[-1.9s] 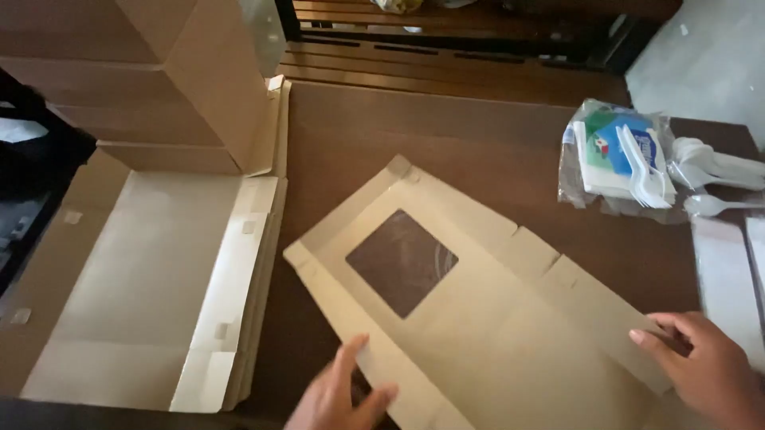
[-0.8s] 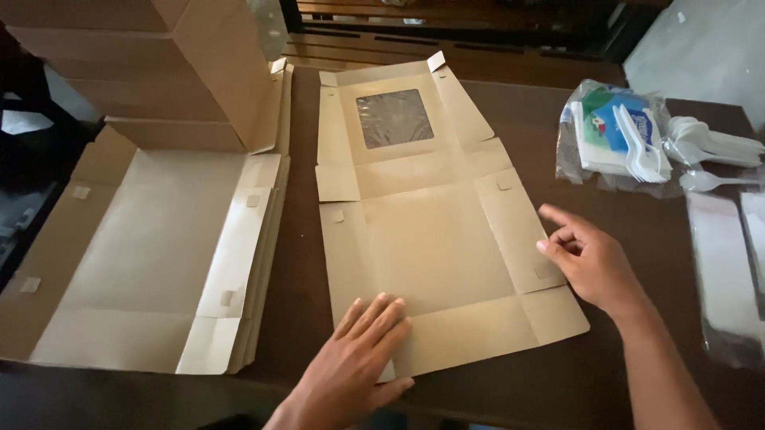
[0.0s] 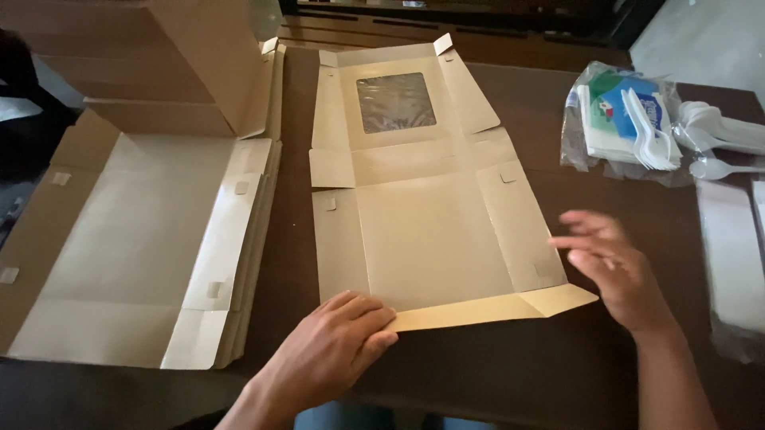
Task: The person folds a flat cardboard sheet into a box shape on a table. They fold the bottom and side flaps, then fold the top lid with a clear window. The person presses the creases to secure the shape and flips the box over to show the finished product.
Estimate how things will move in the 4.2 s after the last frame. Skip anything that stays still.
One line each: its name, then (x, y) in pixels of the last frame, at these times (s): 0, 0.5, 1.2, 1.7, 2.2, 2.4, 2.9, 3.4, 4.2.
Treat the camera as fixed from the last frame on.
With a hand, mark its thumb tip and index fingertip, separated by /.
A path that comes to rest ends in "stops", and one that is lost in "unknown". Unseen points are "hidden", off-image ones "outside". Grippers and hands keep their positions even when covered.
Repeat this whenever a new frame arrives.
flat cardboard box blank with clear window: (421, 191) (420, 185) (422, 186) (422, 184) (423, 181) (415, 169) (410, 164) stops
left hand: (393, 334)/(389, 333) (383, 308)/(370, 326) (374, 275)/(359, 283) (373, 276)/(364, 258) (414, 302)/(424, 277) (413, 286)/(420, 268) (379, 265)/(396, 256) (377, 255)/(383, 250) (366, 253)/(383, 243)
right hand: (577, 255)/(554, 246) (548, 303)/(538, 277) (529, 271)/(532, 238) (520, 270)/(523, 244) (521, 264)/(522, 233) (512, 244)/(515, 225) (512, 236)/(514, 220) (515, 255)/(493, 246) (385, 298)/(378, 290)

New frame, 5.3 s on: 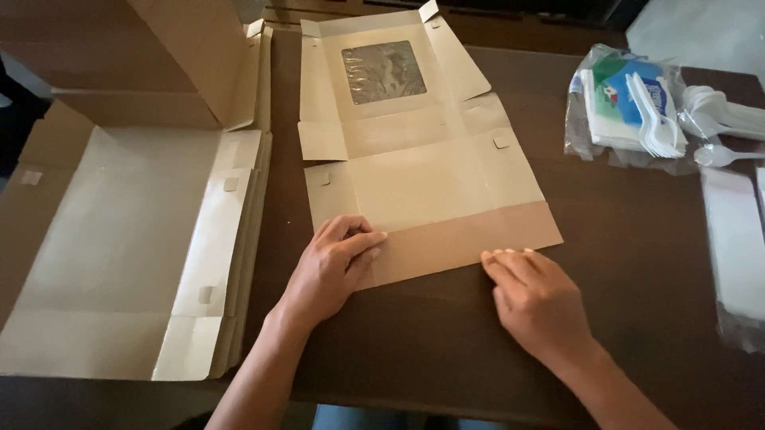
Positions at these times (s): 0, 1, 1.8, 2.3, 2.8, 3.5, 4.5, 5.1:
right hand: (507, 276)/(485, 258) (525, 273)/(504, 250) (386, 297)/(375, 277) (364, 312)/(352, 282) (410, 288)/(399, 266) (501, 269)/(491, 248) (429, 291)/(428, 266) (363, 316)/(355, 292)

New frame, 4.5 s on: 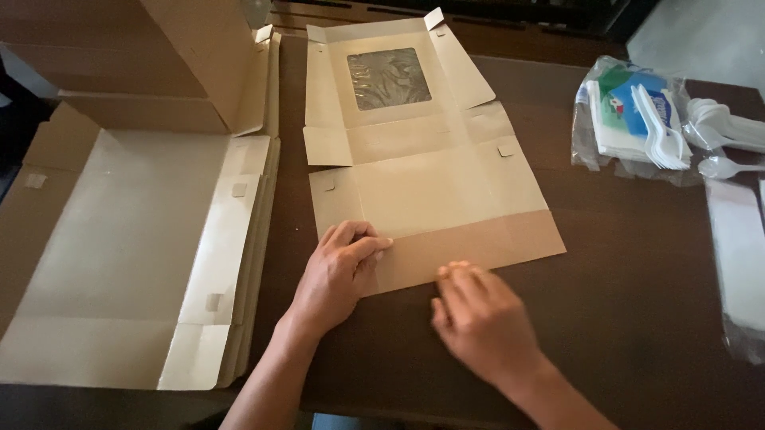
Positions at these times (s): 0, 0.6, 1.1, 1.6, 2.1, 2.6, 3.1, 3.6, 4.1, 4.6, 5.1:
left hand: (375, 252)/(388, 245) (370, 250)/(388, 246) (355, 259)/(387, 244) (367, 258)/(390, 246) (523, 306)/(512, 251) (520, 303)/(509, 256) (456, 319)/(441, 271) (401, 330)/(387, 285) (400, 331)/(388, 286) (399, 328)/(387, 287) (366, 316)/(385, 276)
right hand: (438, 299)/(437, 274) (373, 325)/(364, 300) (483, 292)/(462, 267) (572, 269)/(544, 245) (575, 275)/(543, 246) (577, 272)/(544, 246) (579, 271)/(546, 247) (576, 269)/(546, 245) (562, 271)/(546, 244) (563, 268)/(544, 244) (564, 264)/(554, 234)

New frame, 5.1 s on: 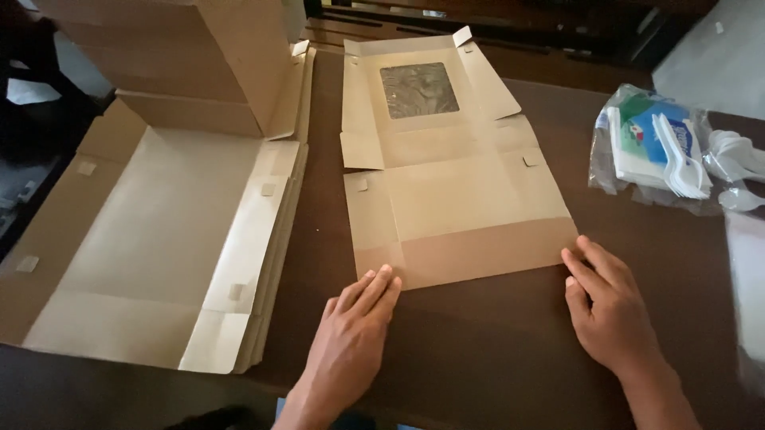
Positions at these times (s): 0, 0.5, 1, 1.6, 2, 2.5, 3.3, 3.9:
left hand: (376, 316)/(397, 280) (369, 300)/(395, 283) (375, 297)/(386, 270) (386, 297)/(387, 272) stops
right hand: (574, 282)/(566, 252) (533, 288)/(525, 256) (457, 308)/(440, 275) (446, 302)/(431, 277) (513, 287)/(502, 263) (527, 283)/(517, 260) (456, 304)/(438, 278) (545, 254)/(544, 239)

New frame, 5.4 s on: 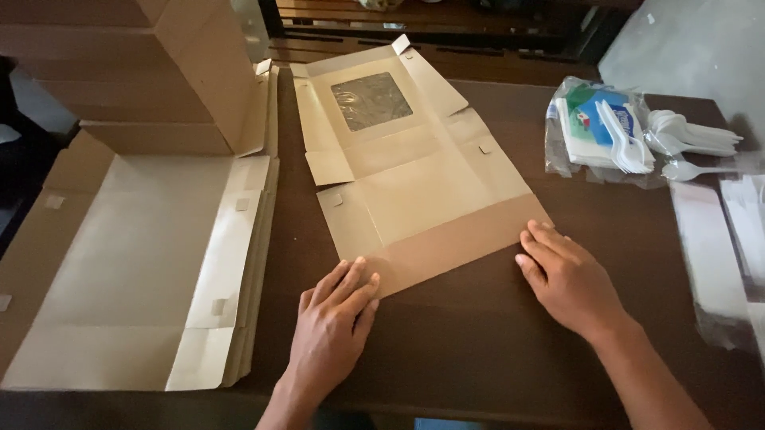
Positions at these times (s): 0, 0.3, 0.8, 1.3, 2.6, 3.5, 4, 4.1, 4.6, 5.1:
flat cardboard box blank with clear window: (404, 171) (409, 172) (410, 173) (410, 172) (432, 233) (441, 268) (447, 242) (448, 234) (448, 206) (437, 203)
left hand: (375, 303)/(378, 282) (373, 302)/(378, 284) (376, 304)/(378, 285) (393, 303)/(372, 291) (363, 353)/(363, 338) (340, 301)/(357, 281) (358, 286)/(359, 275) (356, 285)/(358, 258) (354, 256)/(333, 272) (359, 253)/(327, 226)
right hand: (523, 262)/(523, 236) (491, 276)/(487, 253) (409, 315)/(391, 289) (544, 253)/(538, 217) (592, 283)/(573, 251) (549, 294)/(513, 278) (545, 291)/(547, 283) (537, 282)/(566, 282) (526, 256)/(530, 257) (513, 241)/(533, 243)

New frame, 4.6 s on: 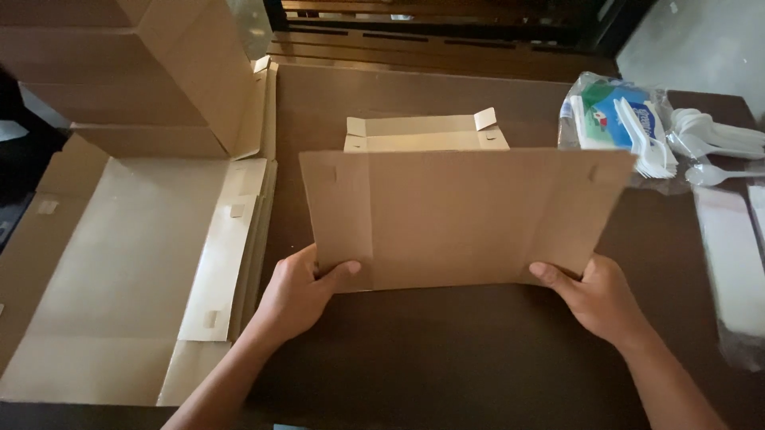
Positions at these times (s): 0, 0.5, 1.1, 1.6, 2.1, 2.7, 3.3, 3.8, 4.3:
flat cardboard box blank with clear window: (454, 213) (442, 209) (439, 208) (439, 209) (434, 209) stops
left hand: (354, 265)/(333, 281) (359, 263)/(327, 232) (360, 262)/(318, 215) (430, 302)/(446, 264) (442, 309)/(448, 266) (443, 308)/(446, 265) (443, 309)/(446, 263) (444, 309)/(447, 264) (453, 305)/(455, 244)
right hand: (536, 266)/(541, 266) (523, 250)/(544, 252) (517, 257)/(550, 202) (524, 257)/(544, 207) (469, 171)/(472, 132) (439, 160)/(471, 177) (455, 160)/(461, 165) (453, 164)/(463, 167) (437, 205)/(448, 178)

